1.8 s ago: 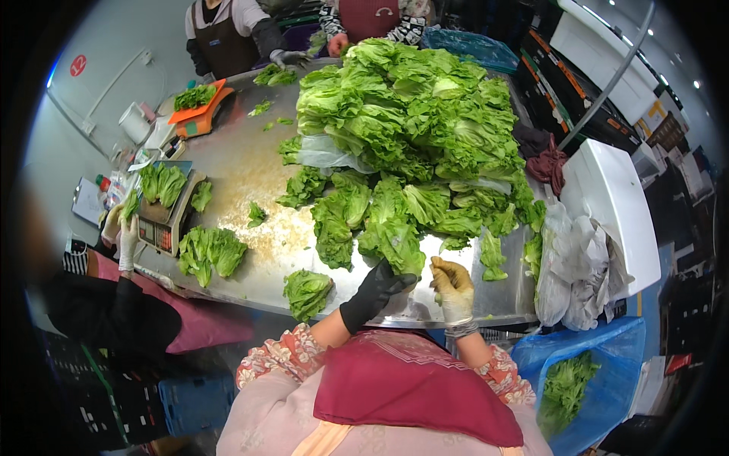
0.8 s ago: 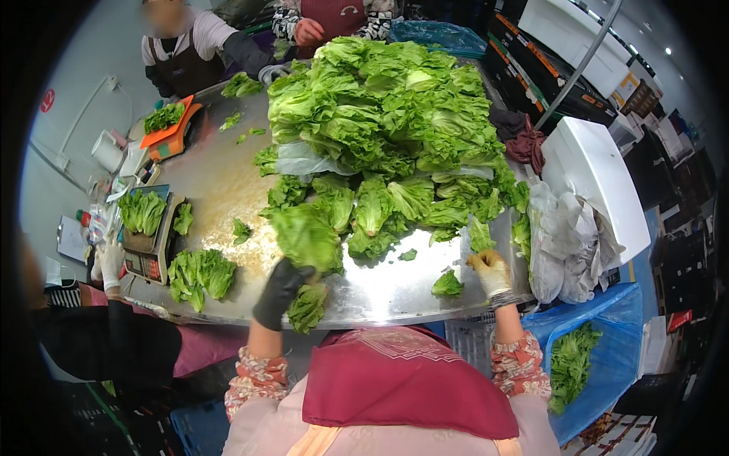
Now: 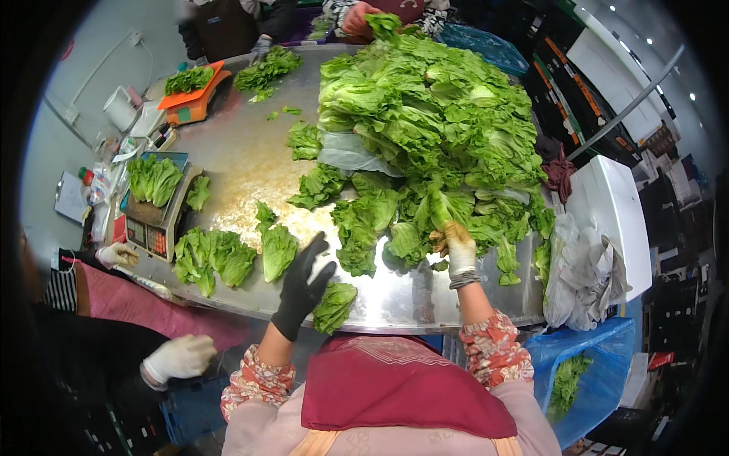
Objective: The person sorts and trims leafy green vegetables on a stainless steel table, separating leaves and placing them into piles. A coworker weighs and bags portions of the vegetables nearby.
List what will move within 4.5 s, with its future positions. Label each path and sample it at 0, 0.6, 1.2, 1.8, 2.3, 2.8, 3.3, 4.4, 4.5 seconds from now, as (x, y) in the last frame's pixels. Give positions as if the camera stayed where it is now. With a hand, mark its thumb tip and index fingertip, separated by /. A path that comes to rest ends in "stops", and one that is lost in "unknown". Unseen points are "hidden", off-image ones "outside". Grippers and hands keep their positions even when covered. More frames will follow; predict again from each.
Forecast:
slim green lettuce head: (439, 211) (374, 261) (268, 243) (256, 260) stops
ruffled green lettuce head: (407, 243) (407, 243) (407, 243) (423, 241) (391, 260) (395, 290) (403, 295) (393, 274) (396, 265)
left hand: (334, 268)/(323, 237) (379, 290)/(382, 270) (282, 259)/(269, 249) (303, 264)/(286, 238) (380, 279)/(381, 244) (387, 312)/(391, 260) (382, 313)/(397, 288) (365, 267)/(392, 285) (361, 270)/(386, 289)
right hand: (447, 225)/(442, 224) (404, 274)/(382, 288) (385, 291)/(381, 289) (428, 248)/(429, 235) (428, 266)/(420, 251) (414, 282)/(412, 270) (441, 272)/(431, 270) (412, 290)/(411, 274) (418, 280)/(413, 275)

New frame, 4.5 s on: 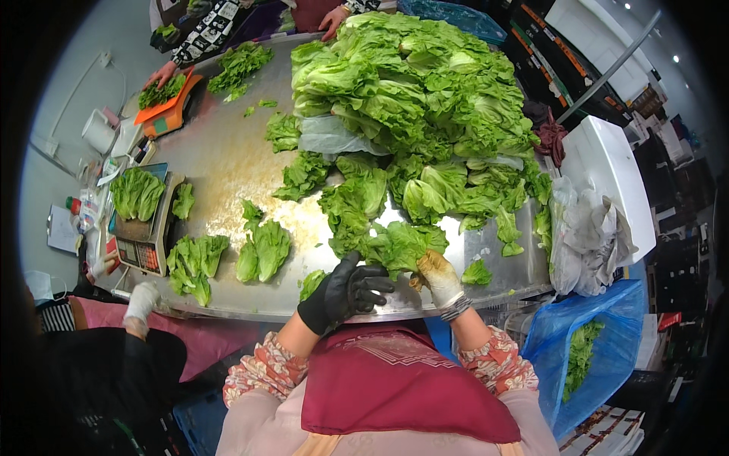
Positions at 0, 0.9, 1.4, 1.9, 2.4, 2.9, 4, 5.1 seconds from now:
ruffled green lettuce head: (393, 247) (377, 258) (382, 268) (369, 260) (351, 253) (322, 260) (230, 250) (225, 236)
small green lettuce head: (312, 283) (312, 283) (312, 283) (312, 283) (312, 283) (312, 283) (312, 283) (353, 254)
left hand: (356, 257)/(385, 273) (357, 270)/(362, 254) (363, 276)/(367, 252) (374, 281)/(367, 251) (359, 272)/(362, 251) (333, 275)/(332, 254) (255, 271)/(221, 243) (351, 286)/(352, 264)
right hand: (417, 260)/(412, 255) (403, 265)/(406, 260) (401, 278)/(399, 276) (382, 287)/(384, 275) (391, 275)/(385, 268) (349, 286)/(340, 286) (376, 264)/(375, 277) (384, 268)/(382, 262)

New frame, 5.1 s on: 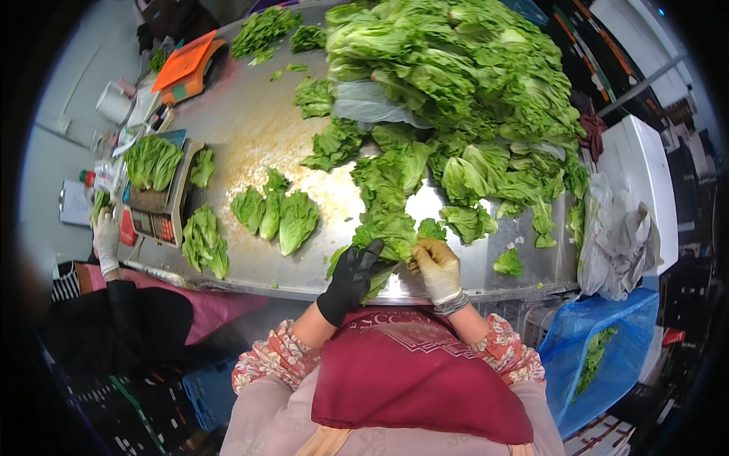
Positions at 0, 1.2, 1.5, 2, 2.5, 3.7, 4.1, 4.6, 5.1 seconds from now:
small green lettuce head: (387, 234) (401, 227) (287, 205) (271, 215) (271, 215) (271, 215) (271, 215) (271, 215) hidden
small ruffled lettuce head: (460, 179) (460, 179) (460, 179) (457, 171) (418, 218) (400, 243) (400, 245) (379, 227) (258, 203)
left hand: (381, 266)/(384, 243) (399, 272)/(404, 244) (294, 222)/(272, 200) (316, 226)/(293, 196) (392, 220)/(418, 215) (380, 231)/(399, 224) (378, 240)/(395, 237) (381, 248)/(393, 234) (263, 217)/(236, 199)
right hand: (417, 250)/(416, 243) (421, 254)/(404, 262) (409, 261)/(398, 261) (448, 169)/(458, 152) (442, 238)/(431, 200) (421, 252)/(422, 240) (426, 256)/(430, 239) (431, 238)/(426, 236) (442, 239)/(430, 233)

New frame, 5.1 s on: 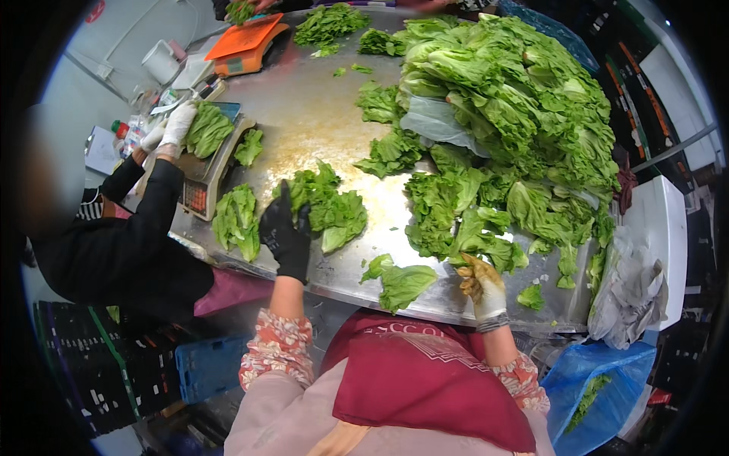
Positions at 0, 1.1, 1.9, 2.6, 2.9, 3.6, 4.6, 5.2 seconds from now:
loose green lettuce head: (404, 285) (404, 285) (404, 285) (404, 285) (404, 285) (401, 284) (435, 251) (415, 230)
small ruffled lettuce head: (310, 194) (320, 205) (320, 205) (320, 205) (320, 205) hidden hidden hidden
leafy green lettuce head: (431, 230) (426, 232) (427, 236) (430, 236) (406, 231) (319, 205) (337, 220) (337, 220)
left hand: (310, 210)/(287, 185) (410, 268)/(427, 256) (416, 262)/(426, 241) (416, 246)/(439, 244) (408, 266)/(414, 246) (341, 244)/(329, 214) (407, 272)/(421, 251) (402, 251)/(423, 243)
right hand: (479, 263)/(467, 256) (447, 252)/(449, 240) (491, 248)/(477, 248) (430, 275)/(465, 229) (449, 258)/(443, 248) (426, 281)/(425, 250) (447, 270)/(439, 264) (449, 269)/(440, 254)

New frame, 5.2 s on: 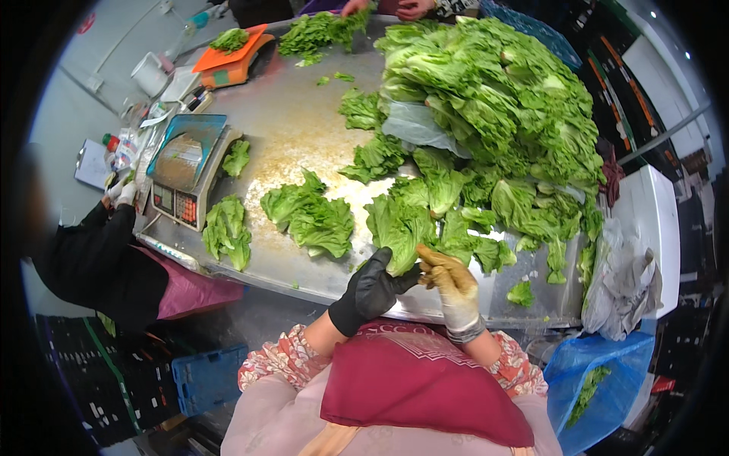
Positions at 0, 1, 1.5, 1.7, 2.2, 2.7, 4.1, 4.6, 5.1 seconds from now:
ruffled green lettuce head: (280, 204) (280, 204) (280, 204) (280, 204) (280, 204) (280, 204) (280, 204) (280, 204) (261, 180)
loose green lettuce head: (399, 231) (429, 237) (373, 219) (255, 174) (265, 189) (257, 192) stops
left hand: (387, 253)/(408, 245) (397, 261)/(406, 242) (355, 242)/(361, 226) (257, 203)/(233, 191) (265, 206)/(251, 194) (264, 198)/(239, 189) (301, 212)/(287, 208) (307, 204)/(275, 193) (276, 210)/(259, 197)
right hand: (435, 269)/(425, 255) (433, 261)/(430, 258) (474, 259)/(483, 244) (493, 260)/(496, 246) (466, 262)/(462, 253) (452, 261)/(445, 255) (426, 263)/(420, 258) (429, 266)/(421, 259) (418, 261)/(410, 255)

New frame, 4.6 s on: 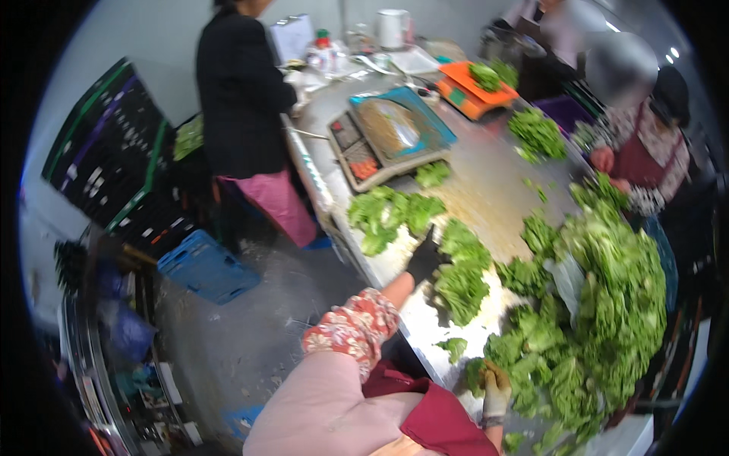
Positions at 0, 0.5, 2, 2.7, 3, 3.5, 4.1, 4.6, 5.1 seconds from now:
ruffled green lettuce head: (460, 242) (456, 218) (516, 366) (471, 250) (437, 234) (443, 224) stops
broad green lettuce head: (569, 379) (569, 379) (569, 379) (569, 379) (569, 379) (569, 379) (566, 356) (540, 339) (494, 355)
left hand: (450, 258)/(432, 226) (440, 246)/(436, 223) (484, 371)/(492, 359) (443, 260)/(455, 252) (415, 246)/(419, 231) (440, 285)/(445, 260) (448, 278)/(439, 251) (493, 372)/(502, 345) (469, 348)/(481, 340)
right hand: (488, 374)/(487, 365) (490, 366)/(487, 358) (552, 364)/(549, 361) (520, 381)/(516, 376) (507, 382)/(501, 378) (528, 382)/(523, 379) (563, 364)/(572, 359) (563, 361)/(557, 351) (496, 370)/(498, 361)

